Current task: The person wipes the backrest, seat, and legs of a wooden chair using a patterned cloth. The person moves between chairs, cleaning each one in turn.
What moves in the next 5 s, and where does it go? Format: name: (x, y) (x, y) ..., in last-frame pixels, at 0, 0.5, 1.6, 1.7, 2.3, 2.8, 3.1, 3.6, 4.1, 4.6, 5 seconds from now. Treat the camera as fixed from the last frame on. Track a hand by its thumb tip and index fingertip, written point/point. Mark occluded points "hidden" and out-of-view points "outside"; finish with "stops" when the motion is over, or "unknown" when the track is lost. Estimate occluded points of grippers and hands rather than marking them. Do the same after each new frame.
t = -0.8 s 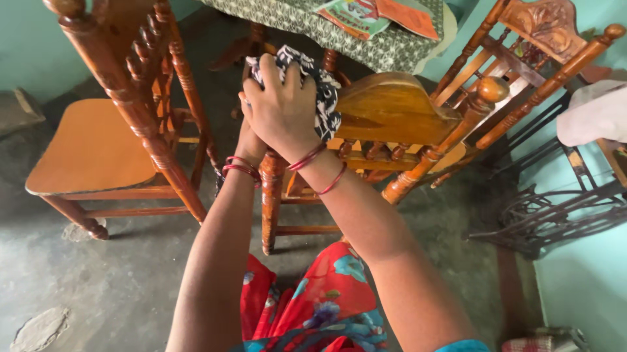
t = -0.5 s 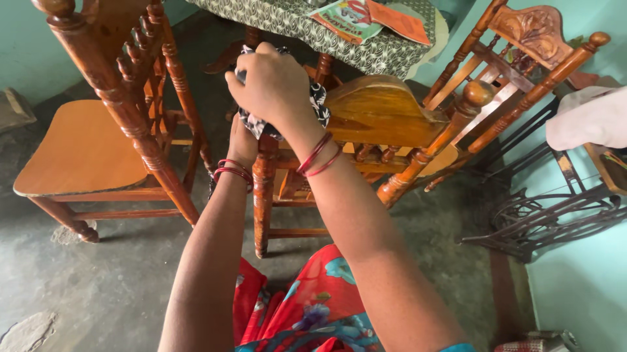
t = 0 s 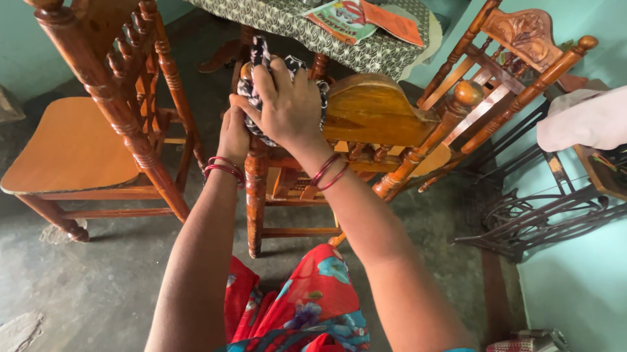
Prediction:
black and white patterned cloth: (279, 93) (348, 88) (436, 129) (465, 113) (465, 115) (468, 107) (427, 157) (389, 187) (389, 189) (386, 196) (389, 201)
wooden chair with slatted back: (333, 164) (329, 163) (334, 163) (335, 164) (337, 168) (335, 163) (333, 163) (327, 163) (328, 162) (319, 174) (325, 178)
left hand: (234, 99)/(256, 99) (240, 98)/(267, 103) (245, 101)/(268, 112) (244, 103)/(267, 112) (247, 111)/(270, 106) (242, 108)/(263, 106) (240, 102)/(264, 104) (236, 100)/(259, 105) (248, 112)/(256, 108) (263, 200)/(254, 187) (270, 198)/(261, 190)
right hand: (232, 96)/(260, 69) (319, 82)/(348, 74) (430, 131)/(446, 113) (452, 120)/(472, 100) (458, 87)/(472, 88) (479, 93)/(502, 88) (426, 148)/(450, 143) (383, 177)/(405, 169) (385, 179)/(400, 170) (383, 185)/(399, 178) (393, 189)/(403, 186)

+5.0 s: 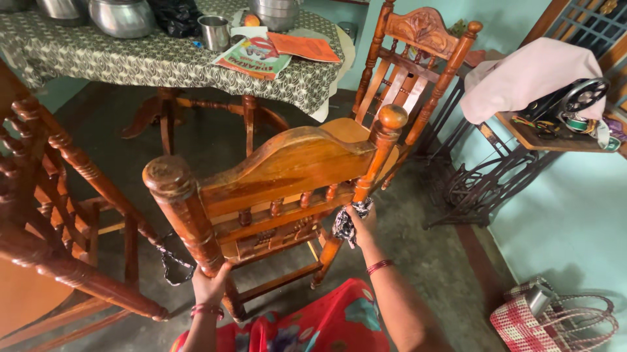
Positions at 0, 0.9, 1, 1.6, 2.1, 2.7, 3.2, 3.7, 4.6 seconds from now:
black and white patterned cloth: (349, 220) (347, 183) (347, 182) (348, 182) (350, 178) (246, 118) (256, 162) (219, 162) (302, 138)
wooden chair with slatted back: (278, 221) (271, 190) (272, 190) (271, 195) (269, 193) (257, 210) (251, 213) (246, 213) (256, 207)
left hand: (229, 263)/(218, 257) (205, 228)/(201, 237) (205, 226)/(200, 235) (208, 149)/(144, 110) (204, 123)/(153, 86) (191, 132)/(140, 91) (188, 133)/(132, 95) (172, 132)/(127, 97) (176, 140)/(130, 103)
right hand: (348, 208)/(357, 201) (340, 166)/(352, 159) (340, 166)/(353, 160) (339, 166)/(353, 158) (347, 162)/(365, 150) (199, 137)/(207, 92) (233, 180)/(215, 167) (191, 194)/(191, 166) (286, 159)/(281, 135)

